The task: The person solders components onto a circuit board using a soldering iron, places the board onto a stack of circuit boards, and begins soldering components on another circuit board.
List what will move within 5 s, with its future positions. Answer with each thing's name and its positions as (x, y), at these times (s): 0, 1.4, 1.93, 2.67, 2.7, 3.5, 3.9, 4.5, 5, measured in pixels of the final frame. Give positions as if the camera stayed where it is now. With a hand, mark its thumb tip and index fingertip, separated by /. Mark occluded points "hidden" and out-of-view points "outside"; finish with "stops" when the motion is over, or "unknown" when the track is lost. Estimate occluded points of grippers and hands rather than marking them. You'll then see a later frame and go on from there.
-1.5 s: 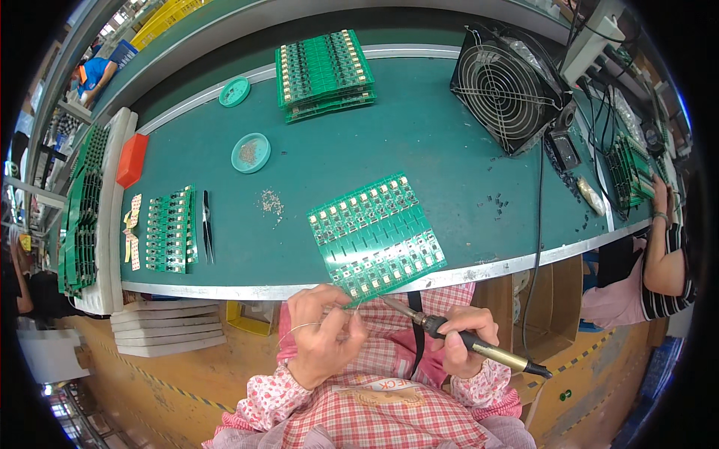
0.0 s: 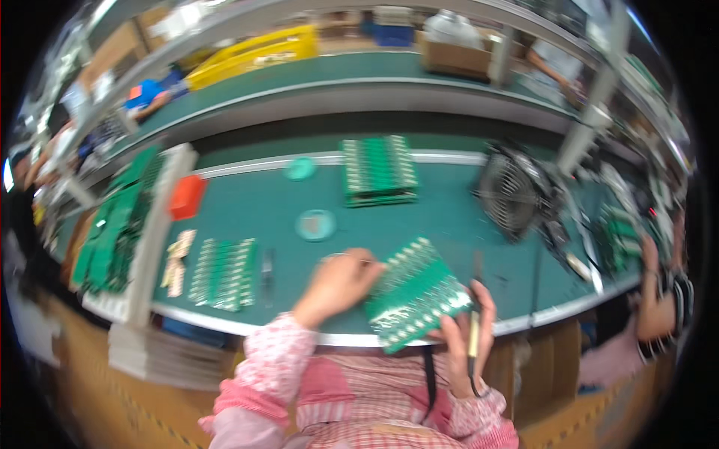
soldering iron: (475, 314) (491, 304) (494, 303) (482, 319) (483, 320) (480, 321) (481, 322) (479, 322) (498, 298)
left hand: (383, 270)/(370, 268) (379, 259)/(379, 264) (381, 262)/(381, 265) (383, 261)/(382, 262) (384, 261)/(382, 262) (385, 262)/(385, 261) (386, 263)/(387, 261) (385, 264)/(386, 263) (389, 272)/(393, 277)
right hand: (446, 320)/(476, 284) (454, 317)/(486, 292) (459, 316)/(489, 291) (443, 336)/(472, 309) (443, 335)/(473, 309) (444, 337)/(473, 309) (444, 337)/(473, 311) (445, 338)/(473, 311) (474, 307)/(494, 286)

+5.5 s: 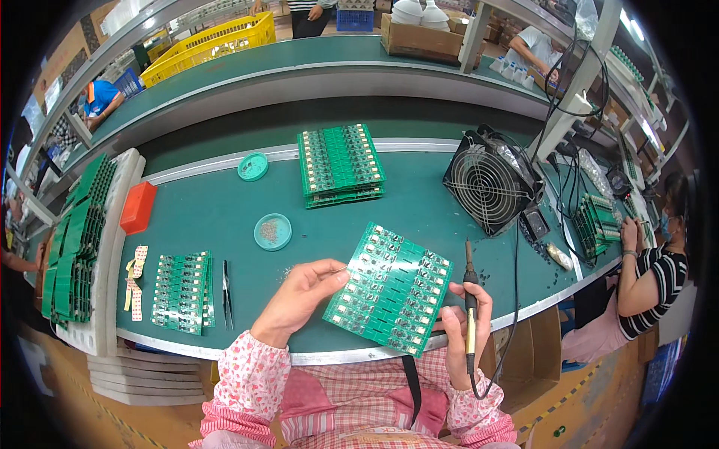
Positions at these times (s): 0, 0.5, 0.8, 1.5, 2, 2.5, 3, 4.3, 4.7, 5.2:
soldering iron: (471, 297) (470, 294) (469, 294) (467, 293) (464, 293) (461, 290) (461, 291) (456, 298) (455, 296) (452, 303)
green circuit board panel: (390, 288) (393, 288) (394, 287) (392, 286) (393, 285) (395, 286) (393, 286) (340, 156) stops
thin solder wire: hidden hidden hidden hidden hidden hidden hidden (242, 147) (143, 242) hidden
left hand: (345, 277)/(357, 277) (347, 280)/(357, 279) (348, 280)/(358, 279) (350, 277)/(361, 278) (352, 278)/(361, 279) (360, 283)/(368, 282) (355, 287)/(362, 285) (246, 153)/(231, 168) (154, 246)/(159, 266) (215, 299)/(164, 268)
right hand: (446, 311)/(466, 285) (440, 312)/(465, 284) (440, 312)/(464, 283) (440, 303)/(461, 278) (436, 302)/(458, 278) (437, 298)/(453, 276) (437, 297)/(451, 275) (436, 305)/(445, 289) (437, 304)/(443, 287) (434, 308)/(439, 294)

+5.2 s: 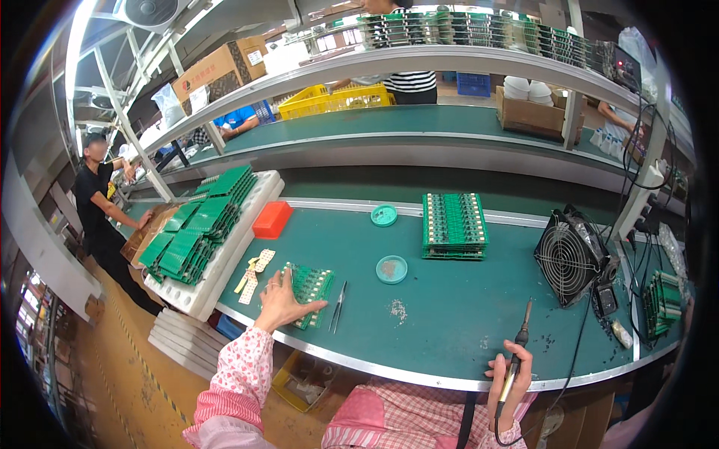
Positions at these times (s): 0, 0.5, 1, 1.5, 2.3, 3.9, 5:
soldering iron: (517, 357) (513, 357) (503, 350) (514, 343) (617, 324) (516, 355) (467, 373)
green circuit board panel: (306, 294) (303, 289) (449, 339) (475, 354) (467, 343) stops
thin solder wire: hidden hidden hidden hidden hidden (444, 352) (400, 377)
left hand: (323, 308)/(285, 271) (321, 305)/(283, 266) (461, 376)/(428, 311) (453, 405)/(449, 350) (459, 382)/(451, 345) unknown
right hand: (501, 358)/(508, 347) (497, 360)/(504, 350) (477, 359)/(495, 341) (499, 348)/(506, 334) (612, 309)/(615, 300) (505, 353)/(506, 358) (446, 384)/(454, 378)

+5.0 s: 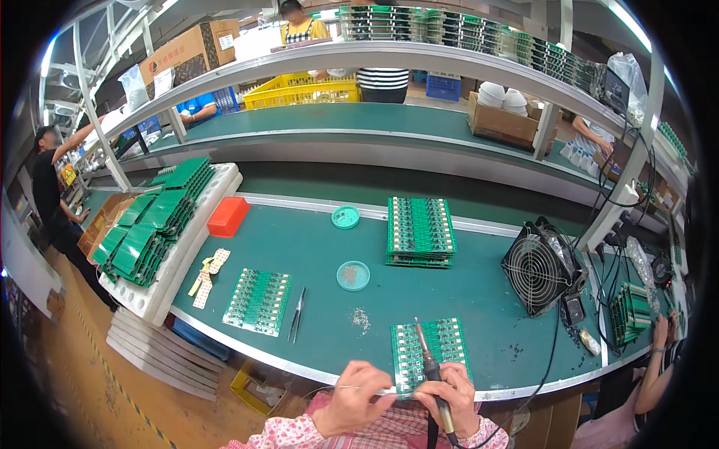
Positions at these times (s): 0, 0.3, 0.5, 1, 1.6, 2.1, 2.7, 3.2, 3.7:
soldering iron: (435, 384) (447, 371) (446, 372) (446, 360) (452, 357) (453, 356) (452, 356) (451, 364) (451, 362)
thin solder wire: (365, 390) (377, 374) (382, 381) (378, 381) (387, 378) (386, 377) (368, 374) hidden hidden
left hand: (393, 389)/(385, 385) (407, 382)/(392, 379) (407, 385)/(393, 383) (404, 384)/(393, 383) (402, 379)/(390, 382) stops
right hand: (414, 394)/(421, 389) (423, 378)/(431, 374) (428, 379)/(434, 373) (427, 381)/(433, 375) (430, 380)/(438, 373) (436, 374)/(440, 367) stops

